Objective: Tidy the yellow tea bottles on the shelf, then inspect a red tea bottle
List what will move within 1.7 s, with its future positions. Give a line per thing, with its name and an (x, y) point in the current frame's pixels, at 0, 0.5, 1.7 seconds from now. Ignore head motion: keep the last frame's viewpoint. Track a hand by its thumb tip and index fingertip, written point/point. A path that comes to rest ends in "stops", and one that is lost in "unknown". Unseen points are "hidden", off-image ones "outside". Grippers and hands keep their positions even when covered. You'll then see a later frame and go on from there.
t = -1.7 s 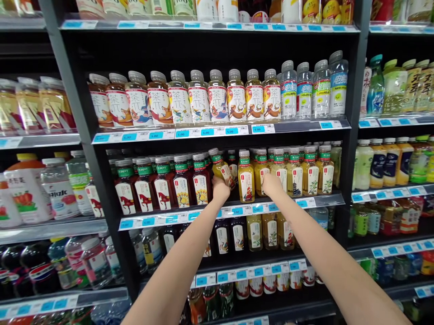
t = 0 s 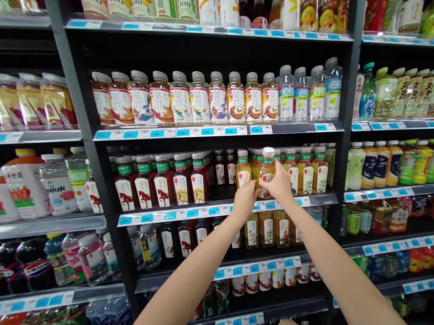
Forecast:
left hand: (259, 191)/(257, 183) (255, 201)/(256, 199) (247, 187)/(239, 179)
right hand: (261, 178)/(272, 159) (262, 178)/(276, 163) (257, 167)/(267, 163)

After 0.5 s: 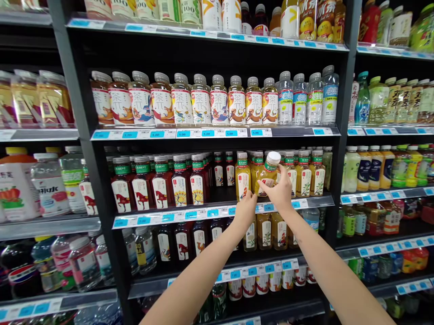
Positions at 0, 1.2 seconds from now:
yellow tea bottle with green neck band: (269, 174) (260, 178)
left hand: (254, 203)/(255, 201) (246, 188)/(238, 180)
right hand: (261, 180)/(276, 165) (256, 169)/(266, 166)

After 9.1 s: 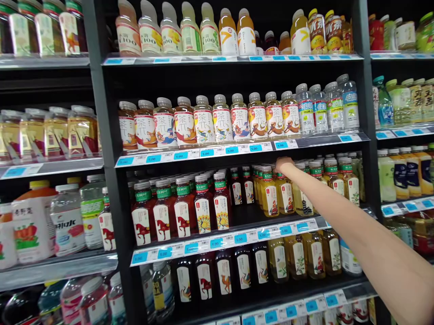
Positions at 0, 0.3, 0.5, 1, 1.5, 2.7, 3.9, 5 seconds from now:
yellow tea bottle with green neck band: hidden hidden hidden (243, 196) (260, 196) (262, 196) (265, 195) (258, 195)
right hand: (275, 172)/(278, 167) (273, 173)/(280, 166) (272, 176)/(281, 166) (276, 198)/(279, 202) (273, 198)/(263, 172) (273, 198)/(264, 173) (280, 189)/(270, 174) (265, 183)/(274, 178)

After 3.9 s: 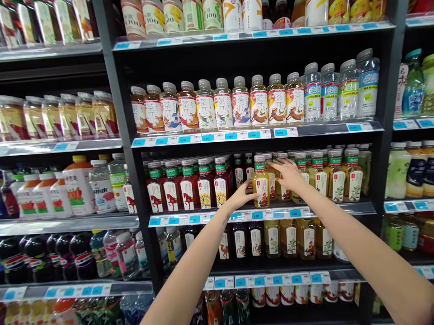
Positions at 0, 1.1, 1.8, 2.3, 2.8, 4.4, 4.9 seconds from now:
yellow tea bottle with green neck band: (261, 181) (255, 181) stops
left hand: (262, 196)/(257, 182) (262, 199)/(251, 183) (261, 198)/(248, 182) (259, 197)/(246, 181) stops
right hand: (277, 177)/(268, 162) (263, 170)/(273, 166) (277, 156)/(287, 153) (277, 161)/(288, 150) (260, 159)/(269, 155) (275, 158)/(276, 156) (257, 159)/(259, 157)

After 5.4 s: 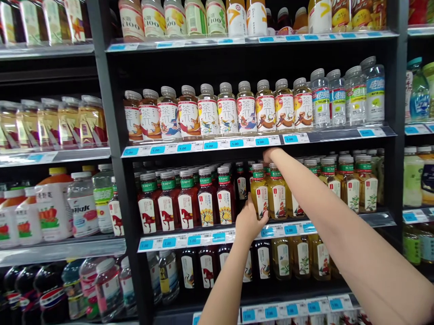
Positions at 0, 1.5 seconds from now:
yellow tea bottle with green neck band: (260, 191) (250, 185)
left hand: (265, 212)/(250, 194) (252, 205)/(243, 194)

